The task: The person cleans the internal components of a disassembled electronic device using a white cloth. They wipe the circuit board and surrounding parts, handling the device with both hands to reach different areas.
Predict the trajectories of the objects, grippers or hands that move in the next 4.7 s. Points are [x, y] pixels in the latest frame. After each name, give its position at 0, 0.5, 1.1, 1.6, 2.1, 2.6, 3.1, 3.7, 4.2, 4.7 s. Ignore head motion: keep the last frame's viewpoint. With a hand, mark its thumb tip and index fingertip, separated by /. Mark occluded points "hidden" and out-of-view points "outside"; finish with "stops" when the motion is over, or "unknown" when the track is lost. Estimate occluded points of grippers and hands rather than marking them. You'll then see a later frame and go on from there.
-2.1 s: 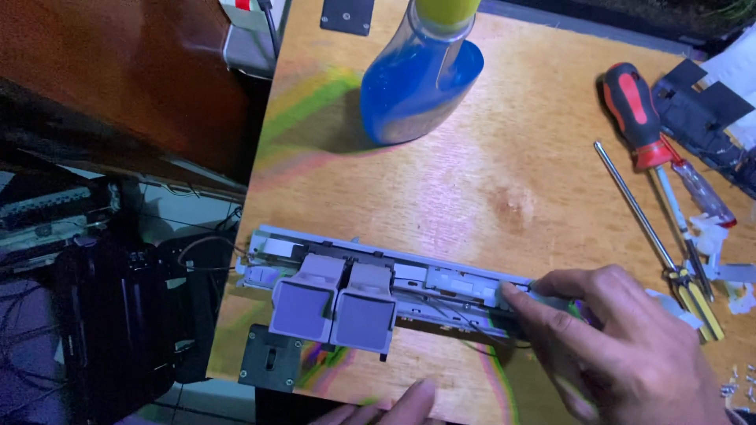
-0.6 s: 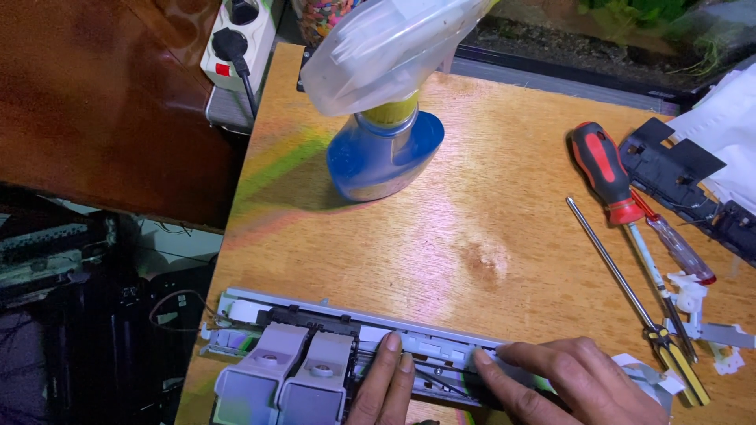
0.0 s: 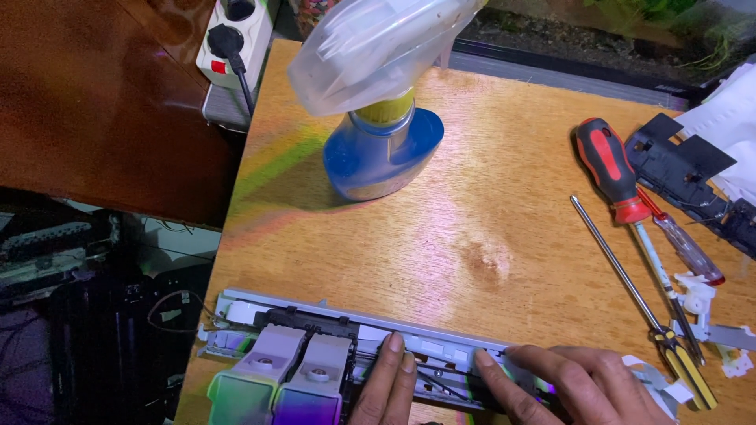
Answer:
printer carriage rail assembly: [408, 364] [412, 363] [414, 366] [416, 369] [416, 367] [414, 368] [445, 373] [456, 378] [458, 381] [452, 375]
white flat ribbon cable: hidden hidden hidden hidden hidden [517, 371] [611, 373] [617, 384] [576, 398] [567, 388]
right hand: [527, 390]/[477, 349] [534, 367]/[479, 347] [542, 372]/[482, 348] [530, 398]/[509, 358] [530, 402]/[507, 357] [554, 419]/[531, 369] [610, 417]/[617, 392] outside/[596, 404] outside/[590, 395] [585, 416]/[582, 387]

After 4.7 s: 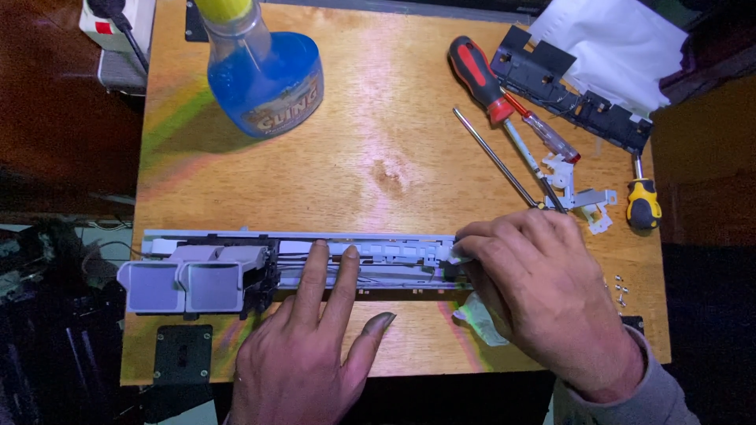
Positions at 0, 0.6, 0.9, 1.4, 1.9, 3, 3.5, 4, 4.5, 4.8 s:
printer carriage rail assembly: [360, 264] [362, 275] [367, 273] [358, 275] [356, 271] [355, 277] [341, 280] [338, 284] [345, 285] [346, 295]
small crumpled white cloth: [482, 320] [482, 320] [482, 320] [482, 320] [482, 320] hidden hidden [473, 318] [478, 258] [452, 242]
white flat ribbon cable: [449, 253] [453, 263] [459, 260] [463, 262] [471, 257] [440, 280] [450, 290] [468, 286] [511, 276] [472, 261]
left hand: [386, 319]/[354, 252] [398, 322]/[357, 256] [395, 322]/[350, 261] [375, 333]/[332, 273] [366, 333]/[333, 274] [361, 336]/[328, 288] [395, 312]/[391, 302] [390, 314]/[387, 300] [393, 319]/[395, 305] [397, 329]/[393, 314]
right hand: [462, 268]/[459, 248] [448, 279]/[460, 264] [449, 271]/[477, 254] [451, 263]/[466, 269] [442, 261]/[459, 259] [420, 314]/[427, 271] [453, 330]/[424, 281] [482, 332]/[469, 325] [474, 292]/[498, 224] [472, 302]/[506, 222]

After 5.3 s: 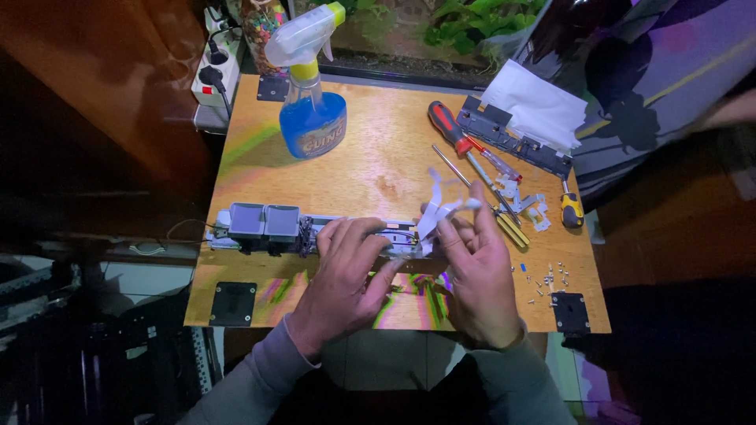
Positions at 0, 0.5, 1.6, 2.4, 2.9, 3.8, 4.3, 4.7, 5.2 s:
white flat ribbon cable: [437, 213] [437, 226] [432, 252] [429, 252] [425, 258] [422, 257] [424, 256] [435, 253] [424, 253]
left hand: [401, 263]/[392, 251] [425, 271]/[416, 252] [415, 264]/[410, 264] [416, 266]/[415, 260] [422, 277]/[417, 260] [419, 271]/[413, 259] [419, 276]/[415, 258] [414, 273]/[413, 256] [413, 272]/[413, 260]
right hand: [440, 223]/[469, 185] [441, 229]/[461, 196] [426, 272]/[418, 225] [437, 260]/[429, 239] [429, 240]/[437, 254] [430, 244]/[436, 255] [434, 264]/[430, 254] [436, 272]/[437, 267] [430, 241]/[429, 235]

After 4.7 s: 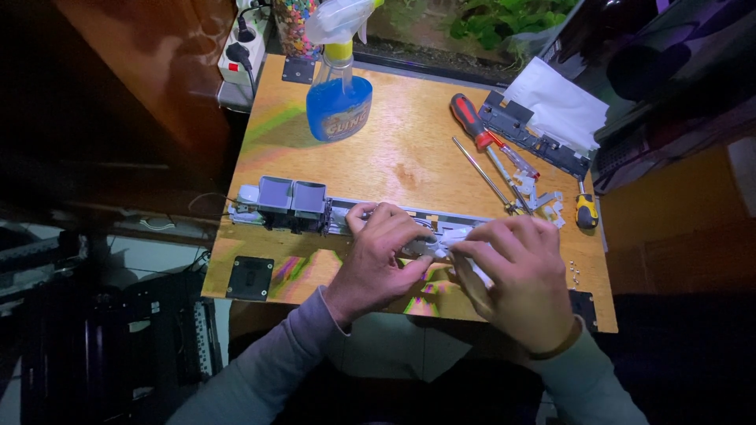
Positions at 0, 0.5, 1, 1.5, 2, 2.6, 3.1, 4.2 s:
white flat ribbon cable: [455, 240] [444, 239] [459, 232] [459, 227] [471, 229] [458, 228] [458, 234] [459, 227]
left hand: [432, 259]/[433, 241] [431, 257]/[432, 245] [426, 253]/[427, 247] [444, 269]/[432, 249] [432, 247]/[429, 245] [430, 245]/[431, 243] [431, 258]/[431, 248] [446, 253]/[433, 253]
right hand: [455, 259]/[456, 254] [450, 228]/[450, 221] [454, 246]/[445, 258] [444, 240]/[443, 252] [453, 242]/[447, 246] [436, 246]/[440, 255] [446, 248]/[443, 258] [469, 289]/[457, 281]

